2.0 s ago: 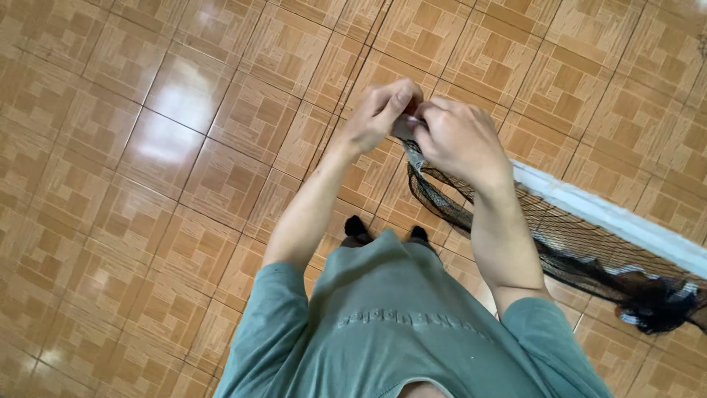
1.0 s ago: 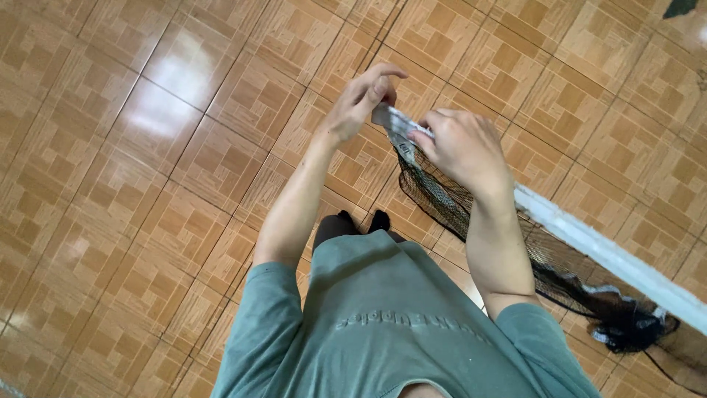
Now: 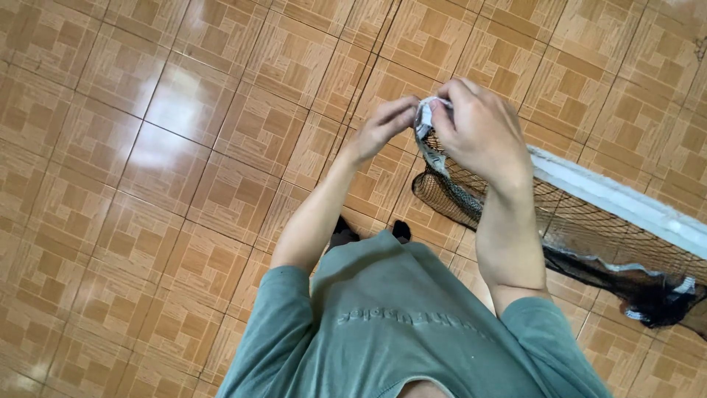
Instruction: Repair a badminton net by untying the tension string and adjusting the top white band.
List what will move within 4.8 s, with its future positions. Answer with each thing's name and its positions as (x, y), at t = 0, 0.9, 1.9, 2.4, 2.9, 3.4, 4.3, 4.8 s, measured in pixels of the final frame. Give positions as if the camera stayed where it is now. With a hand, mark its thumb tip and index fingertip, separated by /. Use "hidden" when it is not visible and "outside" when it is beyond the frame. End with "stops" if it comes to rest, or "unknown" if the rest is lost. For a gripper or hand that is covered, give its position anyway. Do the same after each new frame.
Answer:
black badminton net with white band: (559, 210) (513, 199) (500, 190) (414, 172) (403, 171) (418, 165) (304, 131) (312, 130)
left hand: (416, 117)/(429, 115) (372, 102)/(382, 91) (329, 78)/(338, 79) (264, 51)/(293, 50) (284, 67)/(309, 89) (295, 84)/(295, 92) (172, 9)/(183, 1) (254, 74)/(253, 56)
right hand: (437, 108)/(437, 108) (375, 100)/(385, 103) (366, 94)/(372, 95) (275, 84)/(303, 94) (280, 79)/(290, 83) (280, 66)/(292, 74) (211, 40)/(222, 46) (196, 32)/(207, 42)

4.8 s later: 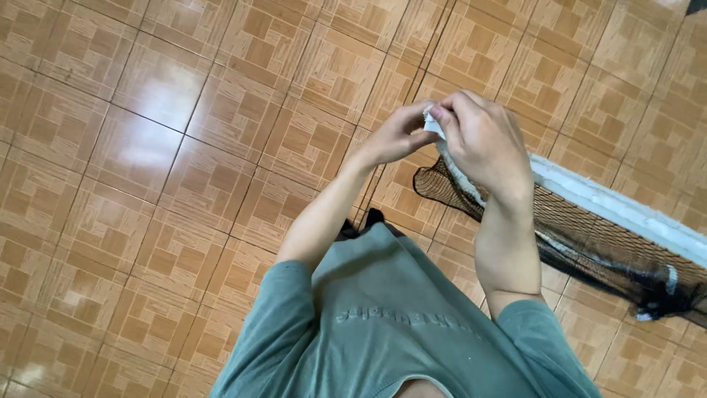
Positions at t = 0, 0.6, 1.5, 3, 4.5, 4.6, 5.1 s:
black badminton net with white band: (558, 212) (558, 217) (461, 166) (365, 136) (302, 104) (280, 99) (216, 82)
left hand: (440, 135)/(450, 121) (405, 103)/(405, 98) (324, 65)/(351, 49) outside/(243, 15) outside outside outside
right hand: (440, 111)/(437, 116) (423, 120)/(427, 112) (339, 64)/(353, 70) (255, 38)/(275, 47) (163, 13)/(198, 28) (155, 13)/(195, 24) (161, 20)/(179, 30)

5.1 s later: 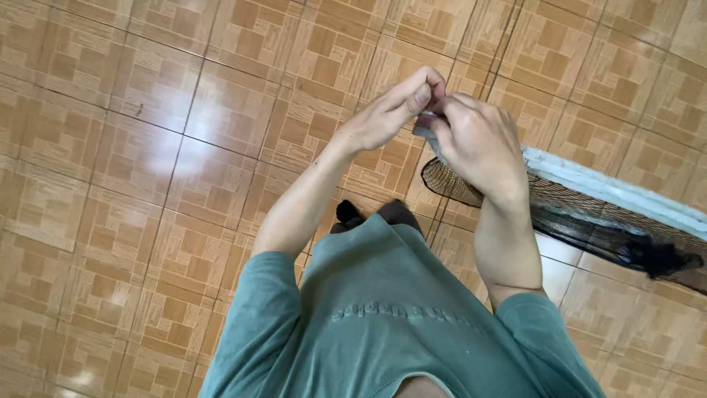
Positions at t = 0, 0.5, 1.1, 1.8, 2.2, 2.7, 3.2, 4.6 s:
black badminton net with white band: (559, 199) (582, 192) (567, 187) (455, 162) (464, 171) (472, 169) (386, 166) (338, 134)
left hand: (427, 92)/(438, 103) (428, 95)/(455, 102) (377, 61)/(388, 93) (319, 54)/(350, 55) (346, 105)/(357, 93) (330, 80)/(334, 79) (248, 63)/(255, 65) (185, 40)/(229, 64)
right hand: (433, 117)/(440, 121) (445, 101)/(449, 101) (410, 105)/(426, 103) (340, 81)/(349, 82) (340, 82)/(339, 83) (325, 87)/(336, 73) (251, 84)/(270, 86) (207, 57)/(201, 35)

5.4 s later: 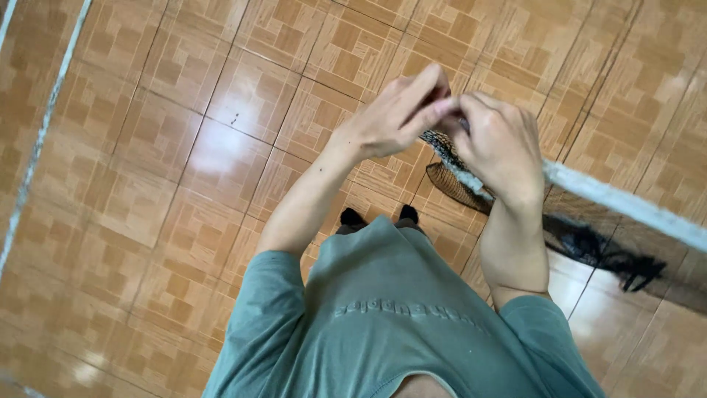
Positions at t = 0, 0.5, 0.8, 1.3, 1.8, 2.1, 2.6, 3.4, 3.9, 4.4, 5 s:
black badminton net with white band: (566, 212) (572, 208) (596, 200) (574, 194) (494, 168) (458, 163) (479, 162) (399, 132) (369, 117) (368, 119) (350, 90)
left hand: (448, 103)/(439, 106) (423, 122)/(439, 99) (445, 122)/(454, 121) (396, 72)/(399, 84) (346, 40)/(353, 44) (335, 45)/(351, 63) (355, 65)/(384, 74) (245, 0)/(262, 29) (209, 16)/outside (269, 54)/(272, 56) (251, 51)/(255, 53)
right hand: (443, 117)/(450, 116) (438, 127)/(436, 115) (459, 101)/(452, 89) (426, 102)/(432, 94) (339, 62)/(367, 80) (349, 70)/(365, 78) (342, 58)/(342, 64) (259, 50)/(289, 61) (268, 30)/(286, 45) (276, 60)/(282, 54) (268, 50)/(277, 58)

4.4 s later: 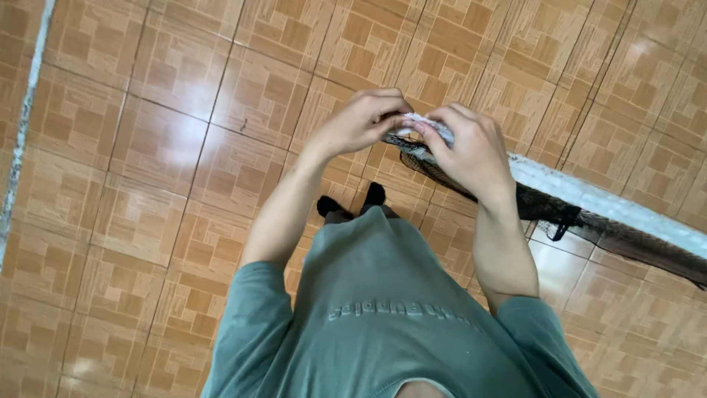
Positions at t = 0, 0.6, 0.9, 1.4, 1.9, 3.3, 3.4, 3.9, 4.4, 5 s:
black badminton net with white band: (548, 201) (538, 178) (535, 180) (519, 197) (524, 199) (475, 196) (479, 188) (437, 171) (303, 159) (363, 147)
left hand: (409, 120)/(411, 121) (393, 119)/(397, 121) (390, 106)/(406, 98) (380, 111)/(387, 117) (381, 121)/(388, 124) (329, 77)/(345, 61) (320, 74)/(343, 65) (279, 51)/(307, 71) (121, 33)/(163, 39) (209, 40)/(263, 67)
right hand: (423, 129)/(426, 121) (423, 124)/(427, 129) (414, 120)/(425, 114) (390, 125)/(399, 120) (419, 121)/(426, 116) (338, 89)/(348, 103) (337, 90)/(345, 100) (290, 93)/(305, 90) (172, 66)/(214, 76) (215, 52)/(222, 55)

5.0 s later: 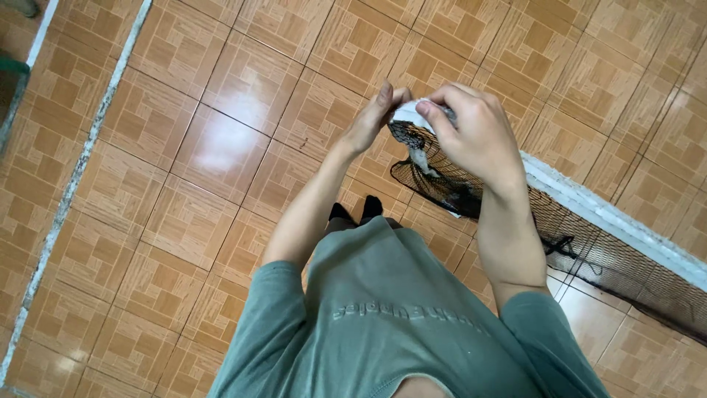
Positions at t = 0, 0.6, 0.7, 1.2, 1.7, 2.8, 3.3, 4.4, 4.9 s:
black badminton net with white band: (547, 208) (481, 189) (459, 183) (368, 183) (393, 192) (444, 198) (387, 168) (297, 156) (302, 150)
left hand: (394, 91)/(424, 115) (315, 51)/(330, 85) (307, 49)/(306, 81) (226, 66)/(267, 93) (294, 107)/(304, 96) (293, 67)/(296, 59) (246, 46)/(247, 43) (153, 35)/(210, 80) (149, 19)/(182, 48)
right hand: (425, 109)/(424, 111) (346, 99)/(365, 96) (329, 91)/(351, 93) (277, 95)/(286, 95) (289, 92)/(292, 96) (300, 91)/(313, 84) (266, 72)/(274, 61) (171, 41)/(176, 43) (164, 56)/(200, 57)

